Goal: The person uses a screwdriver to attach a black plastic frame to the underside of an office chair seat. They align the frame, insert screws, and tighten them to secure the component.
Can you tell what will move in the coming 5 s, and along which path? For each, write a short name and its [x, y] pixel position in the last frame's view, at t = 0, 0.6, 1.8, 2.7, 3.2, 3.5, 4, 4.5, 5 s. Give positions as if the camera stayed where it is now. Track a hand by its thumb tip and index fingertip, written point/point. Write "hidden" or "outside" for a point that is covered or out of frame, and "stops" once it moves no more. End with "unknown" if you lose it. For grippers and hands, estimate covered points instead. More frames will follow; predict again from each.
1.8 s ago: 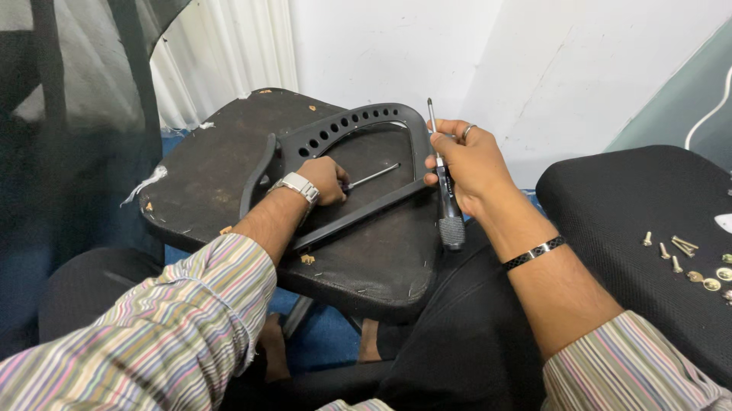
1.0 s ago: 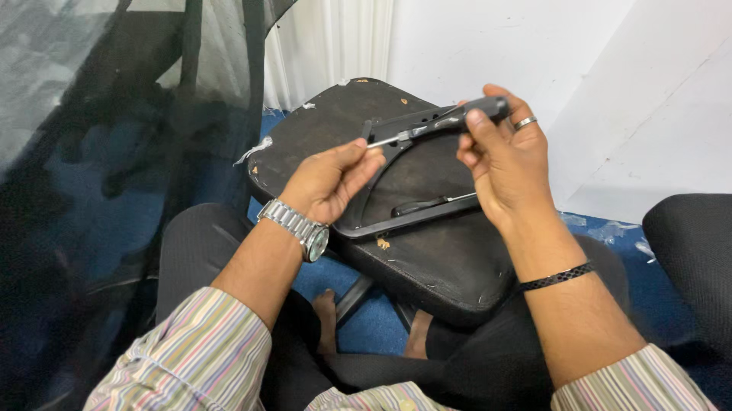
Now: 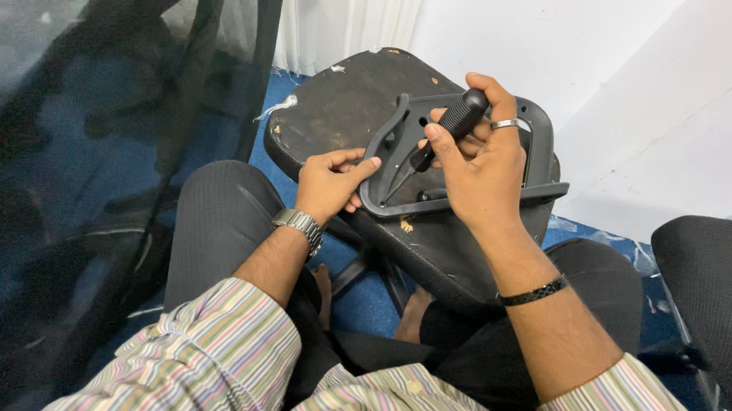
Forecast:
large screwdriver with ribbed black handle: [441, 139] [433, 143] [402, 127] [432, 117] [473, 142] [453, 176] [482, 216] [392, 172] [409, 89]
black plastic armrest frame with holes: [412, 135] [410, 135] [390, 149] [414, 129] [414, 129] [414, 129] [410, 126] [382, 118] [376, 115]
left hand: [375, 162]/[367, 155] [375, 163]/[367, 155] [373, 159]/[365, 149] [331, 150]/[295, 139] [331, 167]/[299, 186] [346, 184]/[313, 202] [370, 145]/[335, 125] [336, 144]/[329, 128] [333, 161]/[342, 137]
right hand: [432, 127]/[470, 78] [418, 138]/[457, 80] [404, 112]/[406, 81] [444, 86]/[456, 59] [448, 125]/[443, 117] [412, 189]/[425, 168] [404, 216]/[398, 200] [384, 191]/[370, 163] [401, 74]/[420, 18]

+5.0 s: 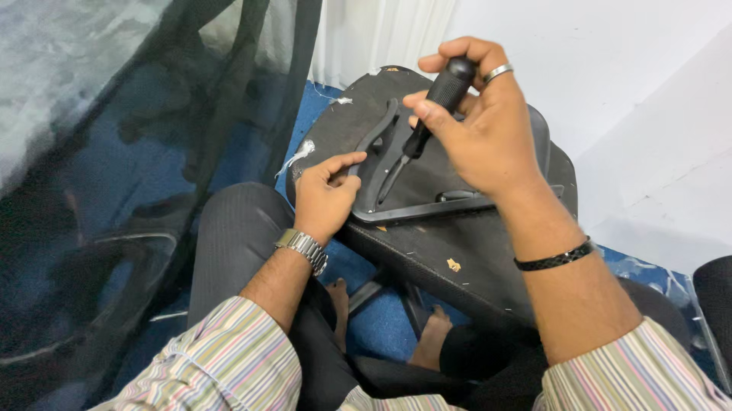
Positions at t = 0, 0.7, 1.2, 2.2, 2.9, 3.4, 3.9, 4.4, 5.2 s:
large screwdriver with ribbed black handle: [430, 118] [409, 136] [407, 134] [394, 147] [396, 145] [415, 141] [421, 136] [421, 140] [415, 142]
black plastic armrest frame with holes: [396, 142] [386, 150] [385, 152] [380, 150] [381, 148] [393, 141] stops
left hand: [352, 183]/[362, 158] [352, 181]/[359, 157] [352, 181]/[358, 157] [352, 182]/[358, 158] [355, 181]/[349, 159] [364, 188]/[348, 203] [365, 178]/[357, 190] [367, 172]/[368, 188] [368, 173]/[368, 189]
right hand: [422, 104]/[443, 50] [395, 136]/[415, 88] [390, 139]/[408, 91] [394, 119]/[387, 96] [414, 108]/[393, 94] [419, 112]/[433, 106] [433, 95]/[439, 88] [418, 121]/[435, 100] [403, 141]/[413, 108]

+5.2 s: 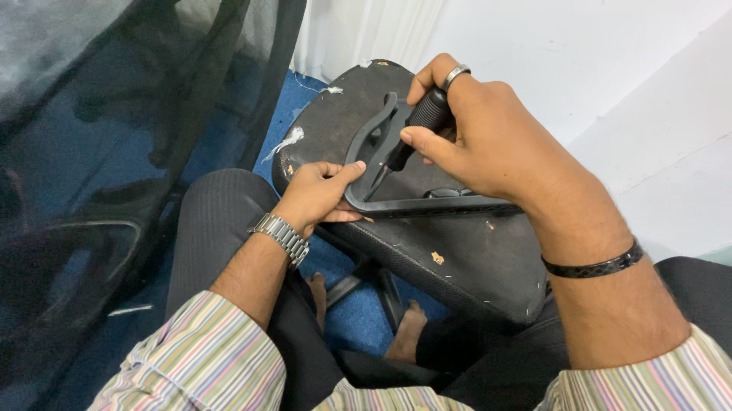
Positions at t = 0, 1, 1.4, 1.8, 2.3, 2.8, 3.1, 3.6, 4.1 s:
left hand: [359, 164]/[357, 180] [359, 165]/[356, 182] [359, 165]/[358, 183] [361, 155]/[359, 194] stops
right hand: [401, 130]/[414, 97] [410, 132]/[398, 81] [415, 112]/[411, 65] [405, 115]/[412, 82] [405, 115]/[411, 75] [428, 108]/[426, 85] [417, 102]/[418, 88] [430, 103]/[423, 88] [410, 92]/[415, 69]

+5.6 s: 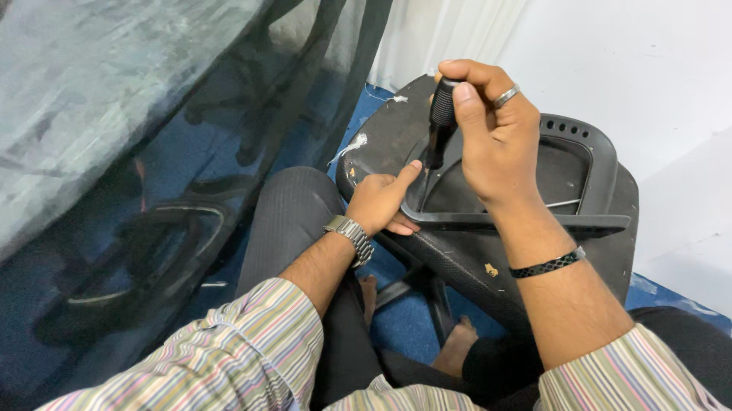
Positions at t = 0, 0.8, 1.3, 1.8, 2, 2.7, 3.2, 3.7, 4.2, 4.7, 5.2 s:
large screwdriver with ribbed black handle: [439, 128] [472, 138] [462, 145] [462, 164] [462, 150] [450, 177] [529, 125] [516, 122] [505, 115] [483, 104] [482, 104]
black plastic armrest frame with holes: [446, 148] [442, 148] [440, 153] [442, 153] [443, 150] [428, 164] [455, 148] stops
left hand: [417, 160]/[410, 203] [410, 161]/[408, 203] [412, 162]/[410, 204] [410, 159]/[406, 200] [409, 160]/[405, 199] [407, 162]/[403, 200] [416, 148]/[438, 181] stops
right hand: [459, 99]/[449, 82] [496, 93]/[474, 76] [462, 125]/[472, 110] [497, 157]/[454, 160] [457, 103]/[475, 109] [468, 178]/[450, 178] [534, 111]/[564, 81] [521, 102]/[560, 72] [505, 96]/[536, 67] [480, 93]/[508, 44] [477, 92]/[494, 49]

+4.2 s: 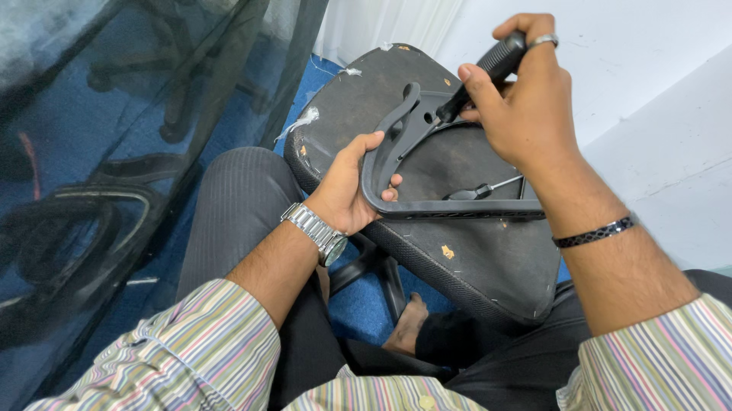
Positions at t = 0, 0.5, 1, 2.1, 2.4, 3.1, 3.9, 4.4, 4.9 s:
large screwdriver with ribbed black handle: [470, 89] [449, 76] [448, 76] [467, 75] [458, 71] [468, 78] [465, 73] [452, 69] [459, 71]
right hand: [470, 69]/[502, 38] [446, 63]/[477, 8] [443, 63]/[462, 14] [479, 16]/[495, 5] [474, 30]/outside [515, 19]/[499, 6] [503, 32]/[490, 9] [460, 20]/outside [498, 16]/[485, 2]

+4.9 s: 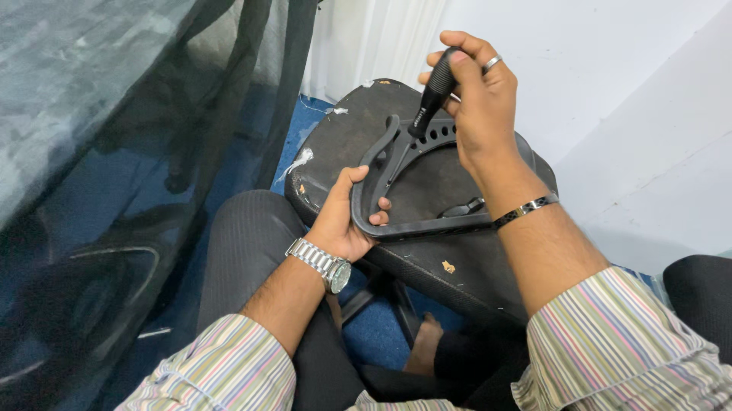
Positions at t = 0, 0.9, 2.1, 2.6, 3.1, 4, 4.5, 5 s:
large screwdriver with ribbed black handle: [430, 103] [436, 107] [403, 176] [402, 167] [439, 176] [527, 261] [531, 207] [535, 141]
black plastic armrest frame with holes: [404, 148] [406, 145] [403, 143] [401, 141] [401, 153] [407, 167] [400, 198] [397, 195]
left hand: [364, 166]/[378, 178] [361, 166]/[377, 179] [362, 168]/[384, 178] [363, 167]/[381, 180] [362, 169]/[380, 184] [365, 198]/[407, 212] [387, 181]/[395, 183] [386, 182]/[395, 184]
right hand: [456, 55]/[444, 44] [440, 61]/[450, 31] [391, 187]/[398, 183] [396, 178]/[399, 176] [430, 183]/[433, 182] [454, 278]/[443, 260] [470, 322]/[458, 287] [517, 69]/[531, 70]

